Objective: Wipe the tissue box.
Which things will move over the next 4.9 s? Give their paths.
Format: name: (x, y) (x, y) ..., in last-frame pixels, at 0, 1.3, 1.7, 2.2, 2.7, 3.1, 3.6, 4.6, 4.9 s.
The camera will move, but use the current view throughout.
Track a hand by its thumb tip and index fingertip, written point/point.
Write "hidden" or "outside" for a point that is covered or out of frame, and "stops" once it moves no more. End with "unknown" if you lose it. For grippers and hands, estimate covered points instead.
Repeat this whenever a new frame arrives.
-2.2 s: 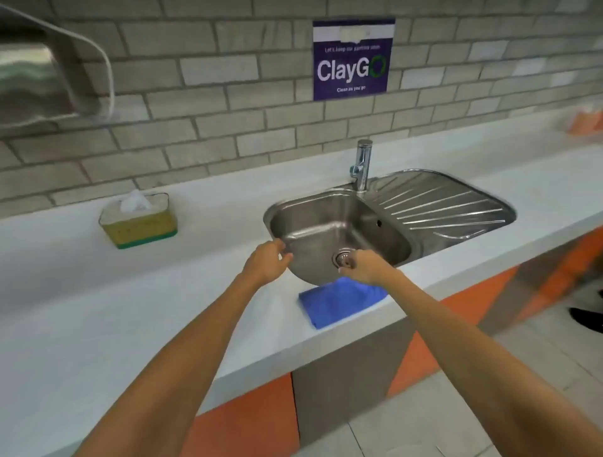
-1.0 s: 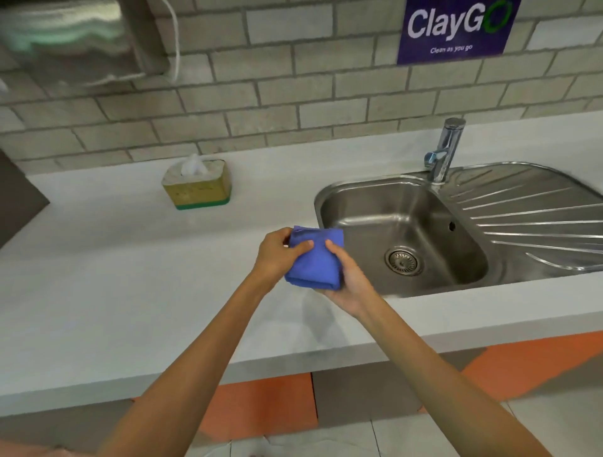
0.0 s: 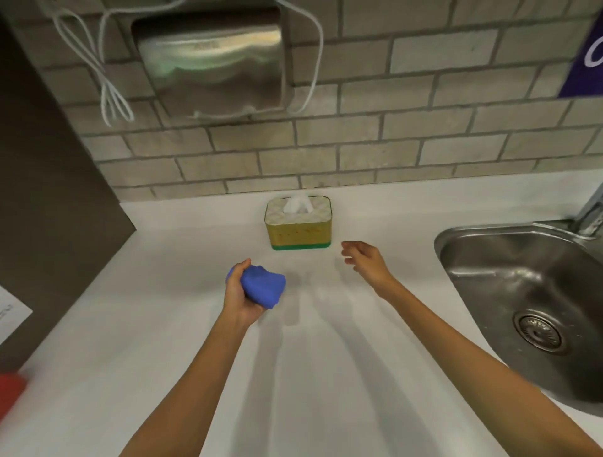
blue rag: (261, 285) (258, 267) (250, 296) (255, 263) (277, 261) (271, 256) (270, 259) (305, 266) (308, 260)
yellow-green tissue box: (299, 223) (304, 257) (306, 292) (308, 279) (306, 273) (306, 274) (305, 275) (303, 271) (301, 266)
left hand: (250, 262)/(258, 268) (266, 243)/(263, 246) (260, 261)/(258, 269) (269, 255)/(262, 252) (298, 255)/(282, 245) (276, 251)/(261, 233) (288, 252)/(275, 236) (325, 271)/(318, 253) (326, 253)/(316, 247)
right hand: (346, 246)/(339, 246) (337, 251)/(345, 244) (342, 268)/(348, 262) (335, 251)/(334, 254) (330, 247)/(330, 249) (330, 251)/(337, 243) stops

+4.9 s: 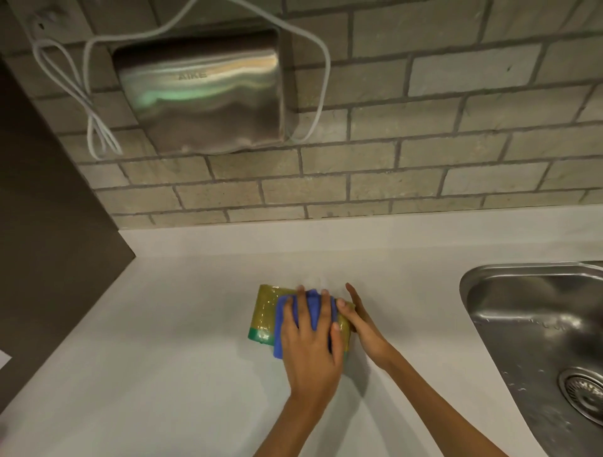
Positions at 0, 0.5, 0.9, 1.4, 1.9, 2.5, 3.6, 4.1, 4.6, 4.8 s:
blue rag: (305, 320) (301, 334) (305, 329) (270, 314) (270, 320) (267, 345) (269, 357) (265, 343) (259, 321) (261, 316)
yellow-green tissue box: (300, 320) (298, 326) (296, 319) (296, 319) (298, 313) (296, 320) (297, 315) (315, 326) stops
left hand: (328, 313)/(318, 298) (316, 330)/(301, 310) (328, 324)/(312, 307) (294, 306)/(277, 288) (288, 300)/(261, 302) (287, 323)/(256, 331) (280, 337)/(253, 329) (269, 311)/(267, 318) (272, 288)/(270, 309) (271, 284)/(270, 298)
right hand: (337, 303)/(342, 282) (330, 310)/(342, 285) (329, 303)/(339, 281) (313, 294)/(335, 271) (312, 293)/(325, 270) (296, 356)/(314, 315) (340, 286)/(332, 285) (355, 308)/(358, 296) (350, 301)/(362, 302) (348, 292)/(360, 297)

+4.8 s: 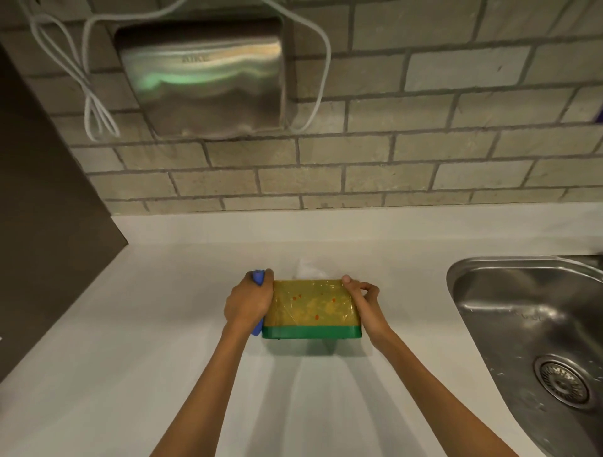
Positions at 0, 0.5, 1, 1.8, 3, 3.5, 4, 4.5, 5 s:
blue rag: (257, 300) (271, 291) (281, 291) (279, 293) (327, 304) (308, 304) (298, 289) (278, 279) (287, 302)
yellow-green tissue box: (312, 308) (314, 308) (312, 309) (316, 306) (314, 303) (311, 299) (307, 295) (316, 292) (308, 286)
left hand: (268, 269)/(265, 283) (300, 290)/(293, 273) (314, 304)/(308, 283) (293, 292)/(275, 264) (341, 321)/(334, 284) (323, 315)/(308, 283) (310, 291)/(283, 271) (283, 275)/(263, 264) (283, 293)/(275, 285)
right hand: (342, 278)/(353, 284) (339, 278)/(334, 283) (334, 280)/(332, 285) (342, 283)/(332, 288) (347, 278)/(333, 286) (342, 279)/(333, 292) (320, 280)/(343, 285) (314, 286)/(357, 276) (328, 284)/(345, 274)

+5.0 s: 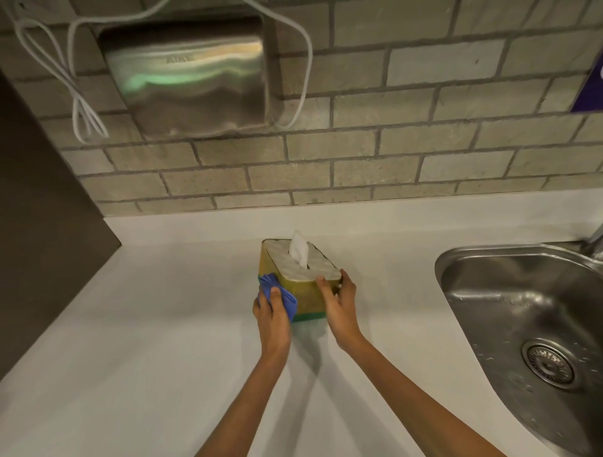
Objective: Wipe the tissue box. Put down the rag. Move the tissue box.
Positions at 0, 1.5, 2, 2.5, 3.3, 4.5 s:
blue rag: (279, 295) (279, 384) (320, 386) (496, 434) outside outside
yellow-green tissue box: (300, 279) (279, 294) stops
left hand: (274, 286)/(267, 279) (276, 363)/(291, 342) (287, 339)/(325, 348) (426, 403)/(421, 389) outside/(539, 456) (285, 335)/(277, 337)
right hand: (318, 275)/(335, 266) (307, 368)/(309, 375) (355, 364)/(349, 357) (516, 382)/(532, 359) outside (359, 305)/(359, 306)

